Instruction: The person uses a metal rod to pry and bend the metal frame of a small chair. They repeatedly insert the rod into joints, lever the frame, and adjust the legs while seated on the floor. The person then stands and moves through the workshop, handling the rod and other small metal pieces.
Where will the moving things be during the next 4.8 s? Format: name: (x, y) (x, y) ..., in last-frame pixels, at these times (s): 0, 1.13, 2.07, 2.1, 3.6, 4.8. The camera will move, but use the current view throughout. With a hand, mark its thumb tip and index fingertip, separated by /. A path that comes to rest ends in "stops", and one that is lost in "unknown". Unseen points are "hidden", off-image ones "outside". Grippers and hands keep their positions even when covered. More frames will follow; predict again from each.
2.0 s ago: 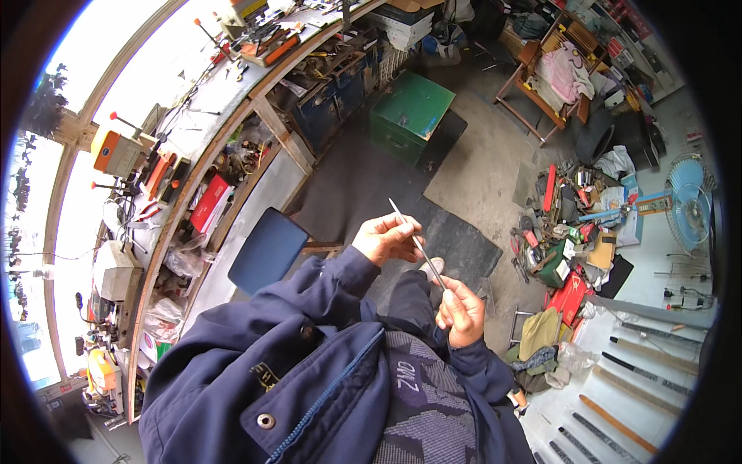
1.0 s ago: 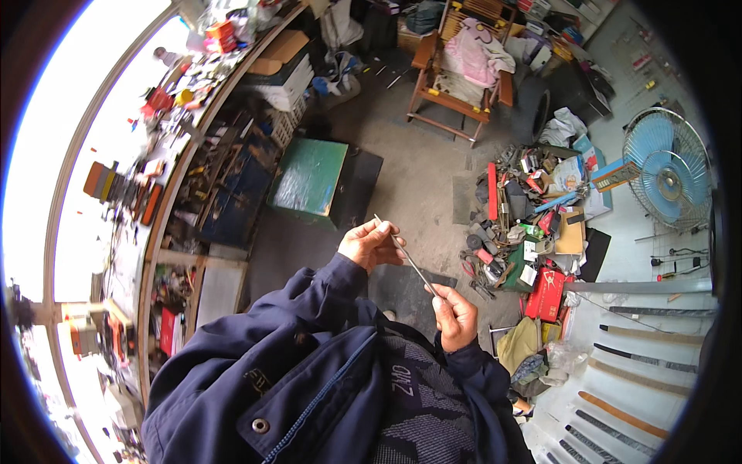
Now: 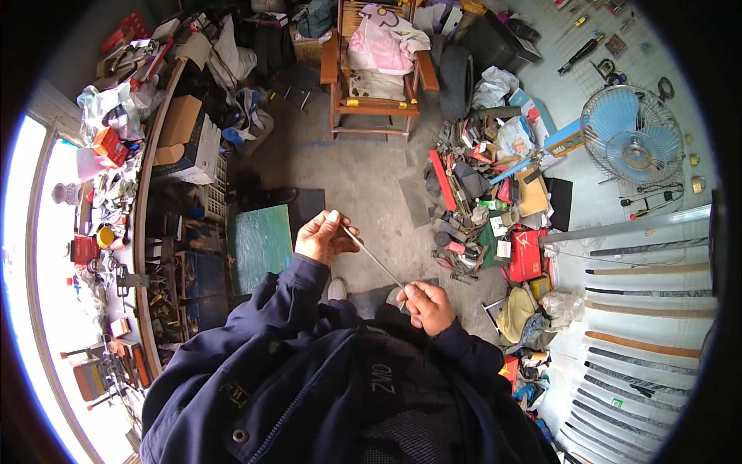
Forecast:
hooked metal rod: (373, 258) (372, 256) (373, 267) (374, 268) (383, 290) (415, 198)
left hand: (333, 213)/(345, 221) (340, 231)/(344, 229) (335, 238)/(338, 241) (335, 238)/(339, 242) (372, 298)/(378, 286) (402, 206)/(401, 204)
right hand: (409, 287)/(401, 301) (426, 281)/(406, 275) (441, 286)/(421, 291) (442, 286)/(422, 291) (407, 288)/(393, 293) (436, 189)/(426, 194)

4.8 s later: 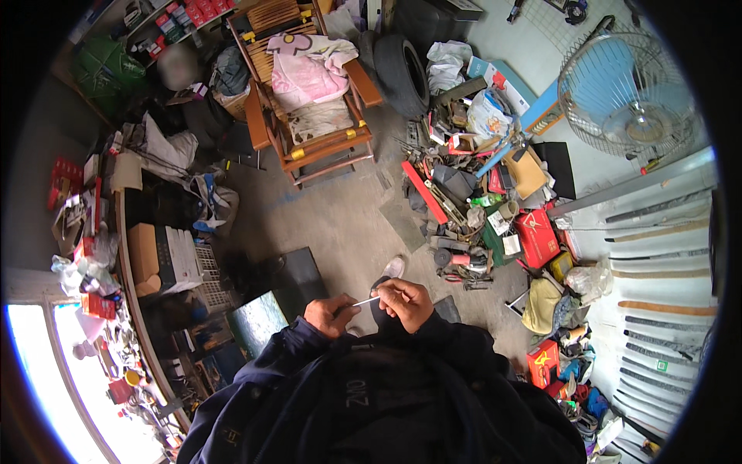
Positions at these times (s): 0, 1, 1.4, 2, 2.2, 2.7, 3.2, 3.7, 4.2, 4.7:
hooked metal rod: (366, 300) (422, 155) (402, 127) (384, 102) stops
left hand: (356, 311)/(356, 306) (415, 150)/(411, 151) (390, 107)/(386, 108) (388, 105)/(388, 105) stops
right hand: (383, 291)/(375, 295) (459, 169)/(453, 173) (427, 164)/(423, 169) (462, 170)/(469, 173) (495, 159)/(505, 161) (479, 153)/(480, 158) (474, 167)/(474, 169) (477, 166)/(485, 164) (482, 166)/(489, 166) (485, 165)/(492, 159)

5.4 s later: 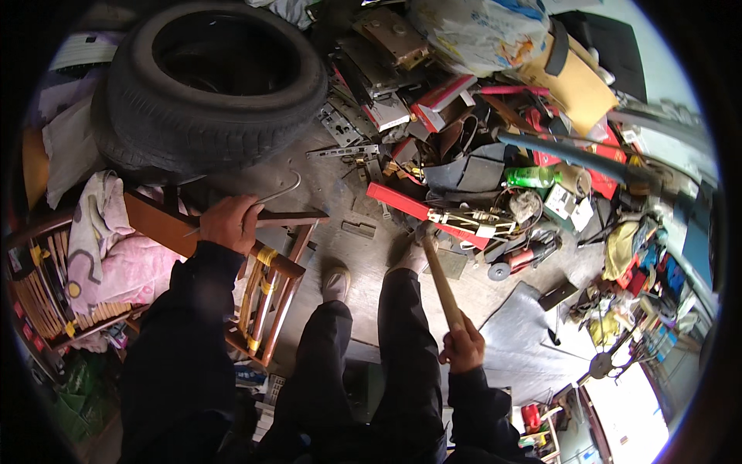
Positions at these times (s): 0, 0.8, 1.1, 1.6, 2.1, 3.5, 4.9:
wooden-handled hammer: (442, 282) (391, 284) (402, 283) (412, 280) stops
open red cardboard box: (443, 103) (443, 103) (443, 103) (443, 103) (442, 102) (515, 181) (509, 189)
dark grey flexible sheet: (466, 173) (466, 173) (466, 173) (466, 182) (464, 212) (464, 212) (455, 211)
left hand: (257, 205)/(254, 200) (249, 196)/(246, 186) (253, 201)/(247, 190) (256, 205)/(254, 198) (256, 208)/(254, 201) (251, 203)/(246, 194) (248, 200)/(243, 192)
right hand: (455, 326)/(454, 309) (383, 303)/(382, 303) (405, 316)/(412, 315) (440, 174)/(433, 175) (453, 103)/(450, 104) (519, 189)/(512, 187) (464, 163)/(474, 146)

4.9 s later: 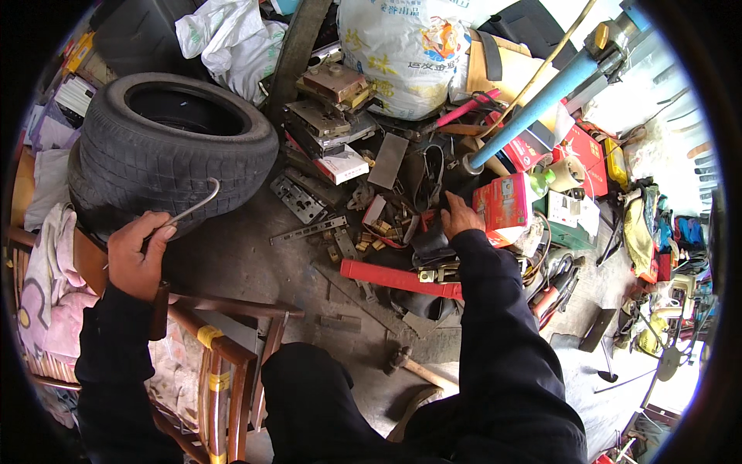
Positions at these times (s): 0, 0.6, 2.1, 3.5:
hooked metal rod: (169, 223) (171, 222) (164, 220) (189, 245)
dark grey flexible sheet: (441, 232) (463, 217) stops
left hand: (168, 228)/(165, 219) (168, 229)/(164, 218) (161, 226)/(161, 220) (197, 248)/(193, 251)
right hand: (445, 213)/(450, 191) (420, 209)/(446, 177) (396, 187)/(397, 180) outside

